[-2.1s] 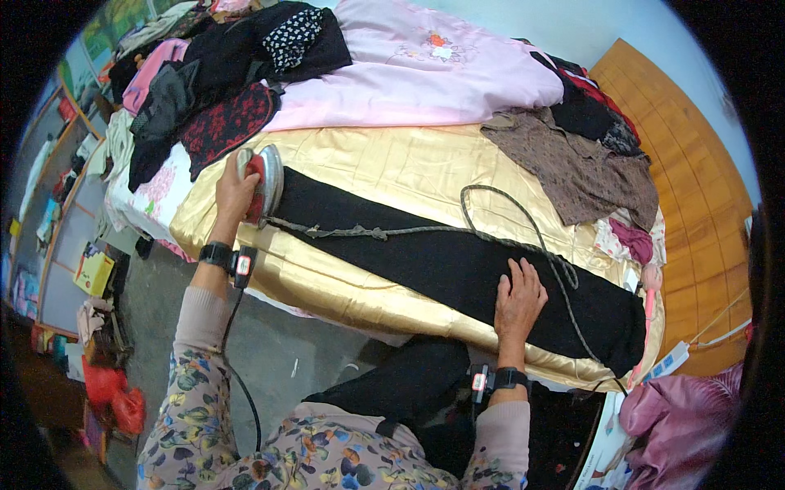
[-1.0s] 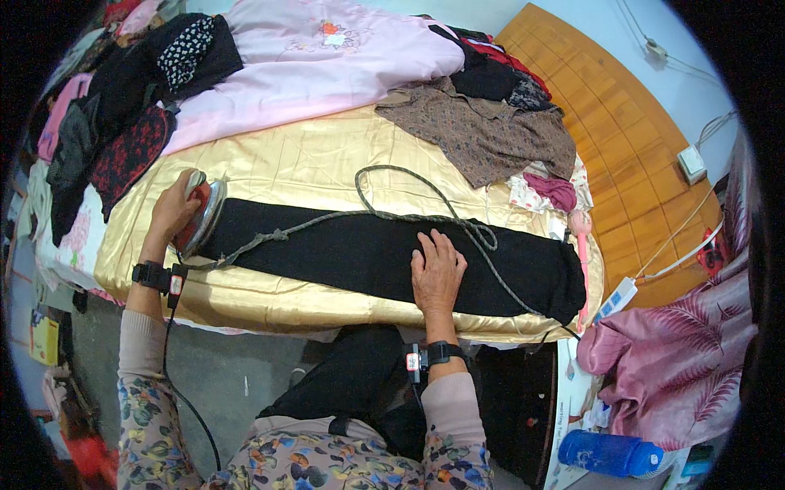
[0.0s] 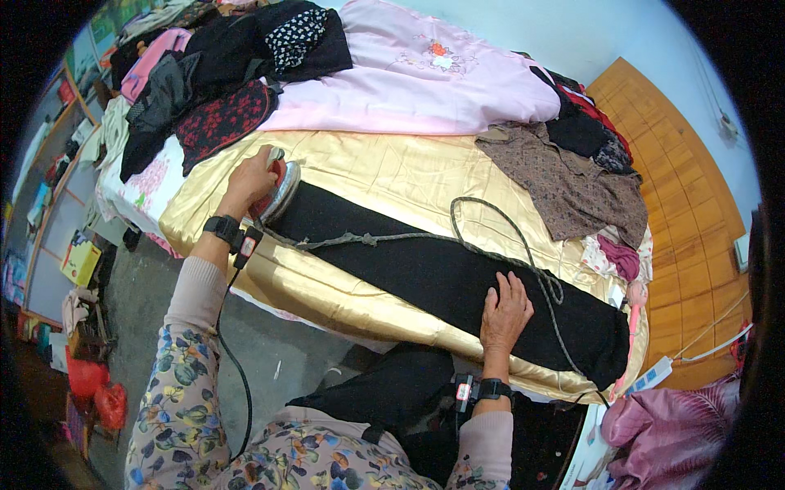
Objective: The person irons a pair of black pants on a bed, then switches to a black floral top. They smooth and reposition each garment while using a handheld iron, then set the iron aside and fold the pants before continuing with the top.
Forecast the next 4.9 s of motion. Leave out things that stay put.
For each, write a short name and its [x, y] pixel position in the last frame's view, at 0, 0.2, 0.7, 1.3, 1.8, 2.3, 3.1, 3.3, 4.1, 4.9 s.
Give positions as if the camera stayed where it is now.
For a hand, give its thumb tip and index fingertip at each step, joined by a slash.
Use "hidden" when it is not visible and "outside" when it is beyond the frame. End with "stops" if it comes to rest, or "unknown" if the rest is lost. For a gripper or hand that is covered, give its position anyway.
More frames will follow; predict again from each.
red and silver iron: [277, 190] [268, 190] [251, 209] [266, 210] [274, 207] [324, 215] [318, 217] [328, 209] [368, 187] [377, 176]
left hand: [271, 175]/[270, 149] [264, 174]/[262, 152] [249, 193]/[245, 166] [256, 200]/[264, 168] [272, 193]/[280, 161] [322, 200]/[339, 170] [316, 202]/[331, 171] [325, 195]/[346, 167] [367, 175]/[378, 151] [376, 164]/[383, 141]

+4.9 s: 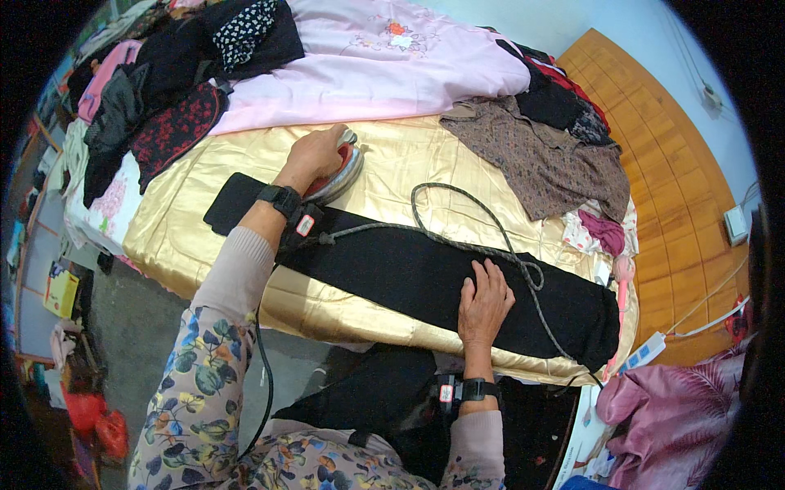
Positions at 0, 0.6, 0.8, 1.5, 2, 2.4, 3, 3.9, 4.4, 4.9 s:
red and silver iron: [336, 168] [348, 153] [343, 156] [377, 182] [372, 178] [306, 181] [391, 298] [331, 282] [346, 290] [399, 294]
left hand: [333, 156]/[340, 130] [344, 141]/[349, 120] [345, 143]/[348, 113] [377, 173]/[396, 146] [371, 171]/[387, 141] [302, 175]/[318, 132] [386, 293]/[417, 259] [322, 277]/[342, 236] [339, 289]/[361, 250] [393, 289]/[424, 257]

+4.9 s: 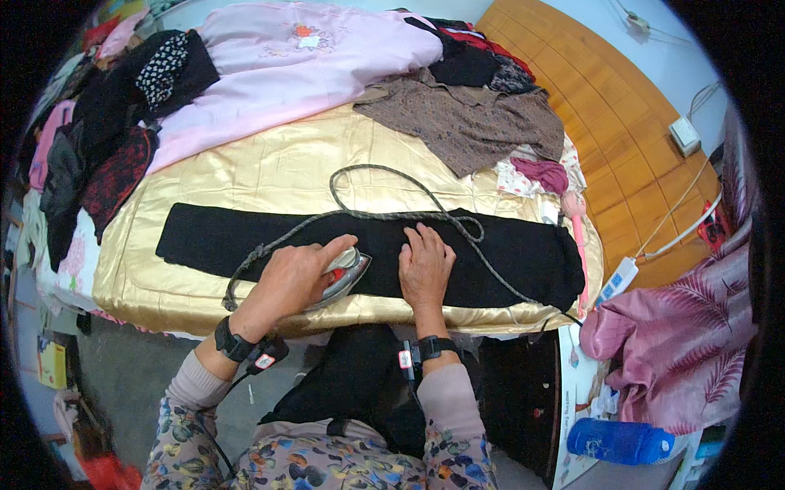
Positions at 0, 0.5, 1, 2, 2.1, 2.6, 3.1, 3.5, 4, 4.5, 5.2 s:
red and silver iron: [336, 276] [357, 248] [315, 274] [267, 278] [267, 278] [269, 278] [263, 283] [269, 285] stops
gray braided iron cord: [348, 212] [348, 212] [348, 212] [348, 212] [348, 212] [369, 220] [361, 325] [358, 311] [390, 257] [383, 257] [378, 288]
left hand: [330, 272]/[351, 236] [351, 246]/[367, 206] [307, 275]/[323, 230] [260, 274]/[264, 234] [259, 274]/[264, 234] [260, 278]/[265, 236] [253, 292]/[252, 250] [260, 292]/[263, 249] [263, 290]/[267, 248] stops
right hand: [406, 247]/[410, 229] [409, 247]/[410, 228] [408, 245]/[411, 228] [412, 246]/[417, 228] [423, 237]/[428, 215] [443, 233]/[442, 223] [417, 356]/[418, 343] [461, 244]/[469, 222] [497, 350]/[494, 346] [409, 291]/[412, 270] [397, 289]/[399, 270]

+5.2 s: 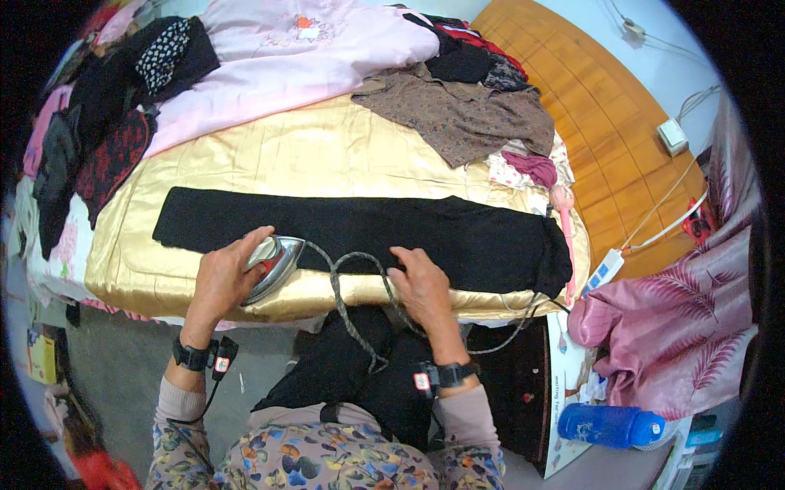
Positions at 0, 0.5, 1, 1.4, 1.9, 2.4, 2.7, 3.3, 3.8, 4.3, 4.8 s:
red and silver iron: [272, 265] [295, 258] [381, 230] [370, 231] [374, 236] [399, 238] [403, 236] [449, 236] stops
gray braided iron cord: [378, 267] [336, 304] stops
left hand: [261, 266]/[268, 226] [283, 262]/[293, 213] [386, 217]/[392, 187] [265, 211]/[266, 189] [265, 215]/[265, 198] [267, 213]/[265, 198] [265, 212]/[265, 198] [264, 213]/[263, 199] [261, 211]/[260, 198] [258, 210]/[257, 197] [251, 192]/[248, 175]
right hand: [393, 272]/[395, 254] [357, 306]/[350, 291] [394, 260]/[401, 243] [385, 224]/[387, 219] [383, 210]/[382, 212] [397, 221]/[413, 225] [403, 218]/[422, 217] [454, 219]/[472, 217] [465, 220]/[480, 219] stops

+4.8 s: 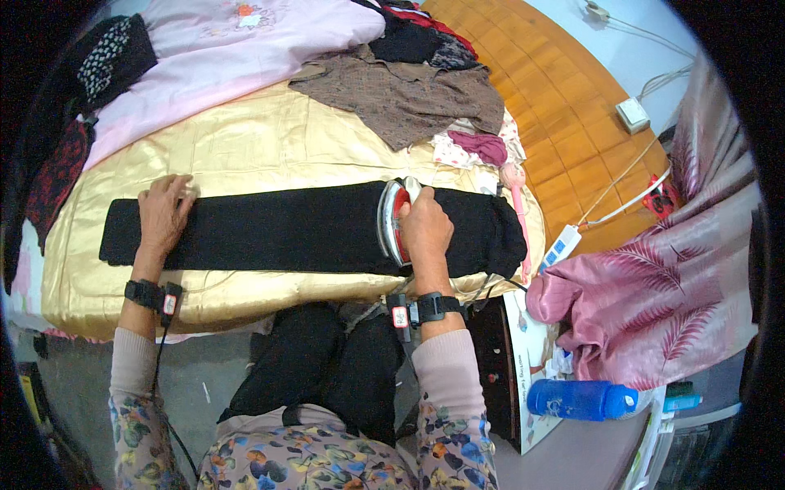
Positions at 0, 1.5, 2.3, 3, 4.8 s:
red and silver iron: [399, 222] [394, 219] [354, 218] [419, 230] [417, 237]
black pants: [319, 229] [347, 227] [300, 228] [393, 228] [393, 228]
left hand: [188, 196]/[184, 177] [208, 204]/[194, 201] [158, 211]/[153, 191] [204, 218]/[201, 196] [206, 219]/[203, 198]
right hand: [410, 203]/[423, 203] [404, 197]/[415, 200] [364, 197]/[375, 197] [428, 214]/[444, 213] [421, 221]/[440, 221]

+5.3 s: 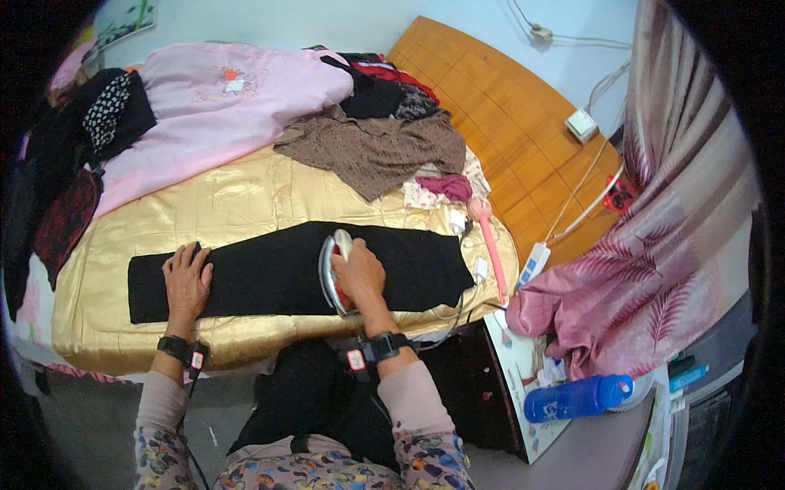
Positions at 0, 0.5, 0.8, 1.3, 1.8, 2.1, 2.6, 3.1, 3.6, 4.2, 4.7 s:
red and silver iron: [339, 272] [327, 270] [339, 272] [333, 273] [336, 266] [342, 258] [343, 263] [359, 268] [379, 251] [375, 251] [337, 271]
left hand: [208, 266]/[204, 249] [249, 264]/[248, 239] [357, 262]/[347, 236] [339, 266]/[349, 240] [332, 258]/[360, 234] [342, 244]/[363, 223] [342, 252]/[365, 233] [353, 261]/[387, 244] [380, 237]/[405, 223] [375, 237]/[399, 221] [333, 255]/[358, 235]
right hand: [334, 256]/[354, 254] [320, 253]/[338, 253] [385, 261]/[392, 254] [404, 283]/[415, 267] [411, 280]/[418, 266] stops

